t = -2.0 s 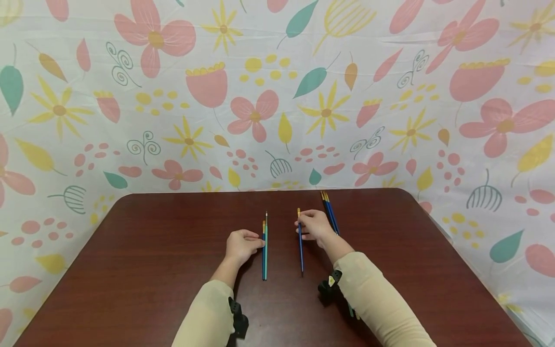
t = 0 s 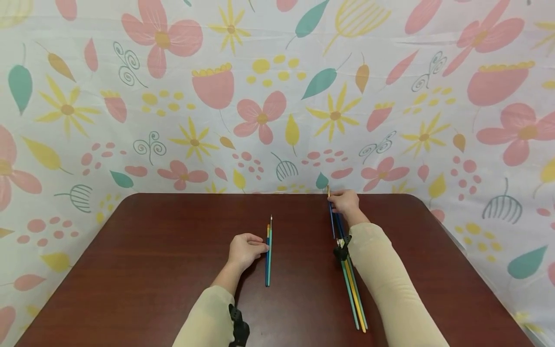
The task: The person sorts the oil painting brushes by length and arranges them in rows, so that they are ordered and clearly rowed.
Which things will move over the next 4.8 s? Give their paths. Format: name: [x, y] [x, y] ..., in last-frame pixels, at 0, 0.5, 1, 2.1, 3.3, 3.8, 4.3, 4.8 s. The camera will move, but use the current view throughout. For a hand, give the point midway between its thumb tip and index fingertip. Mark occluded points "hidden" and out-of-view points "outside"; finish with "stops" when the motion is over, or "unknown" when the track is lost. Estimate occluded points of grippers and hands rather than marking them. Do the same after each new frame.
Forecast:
thin short blue paintbrush: [332, 215] [331, 214] [331, 215] [313, 221] hidden [325, 219] stops
right hand: [339, 196] [338, 200] [338, 203] [324, 204] [325, 202] [301, 214] [293, 220] [286, 223]

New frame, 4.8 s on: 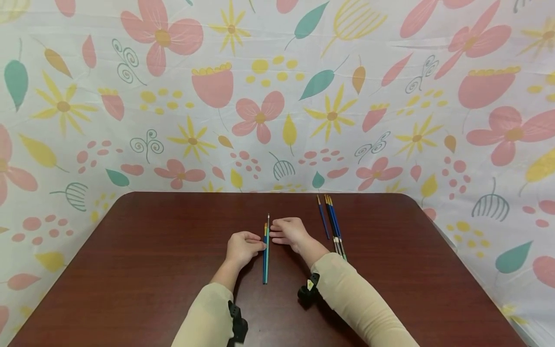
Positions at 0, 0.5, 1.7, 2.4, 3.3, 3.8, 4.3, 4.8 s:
long teal paintbrush: [268, 249] [269, 251] [287, 249] [305, 249] [332, 253] [346, 256] [354, 268] [357, 279]
right hand: [283, 221] [275, 225] [291, 220] [315, 216] [338, 220] [351, 224] [358, 236] [357, 247]

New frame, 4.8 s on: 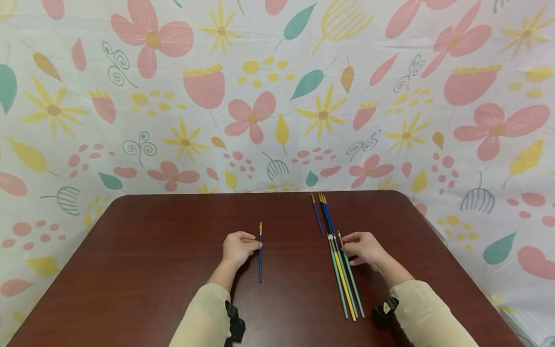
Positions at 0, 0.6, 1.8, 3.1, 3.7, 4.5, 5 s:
short blue flat-tipped paintbrush: [260, 252] [261, 250] [261, 247] [302, 219] [314, 216] [316, 215] [318, 216]
left hand: [268, 242] [268, 239] [269, 236] [309, 210] [319, 205] [323, 205] [324, 205]

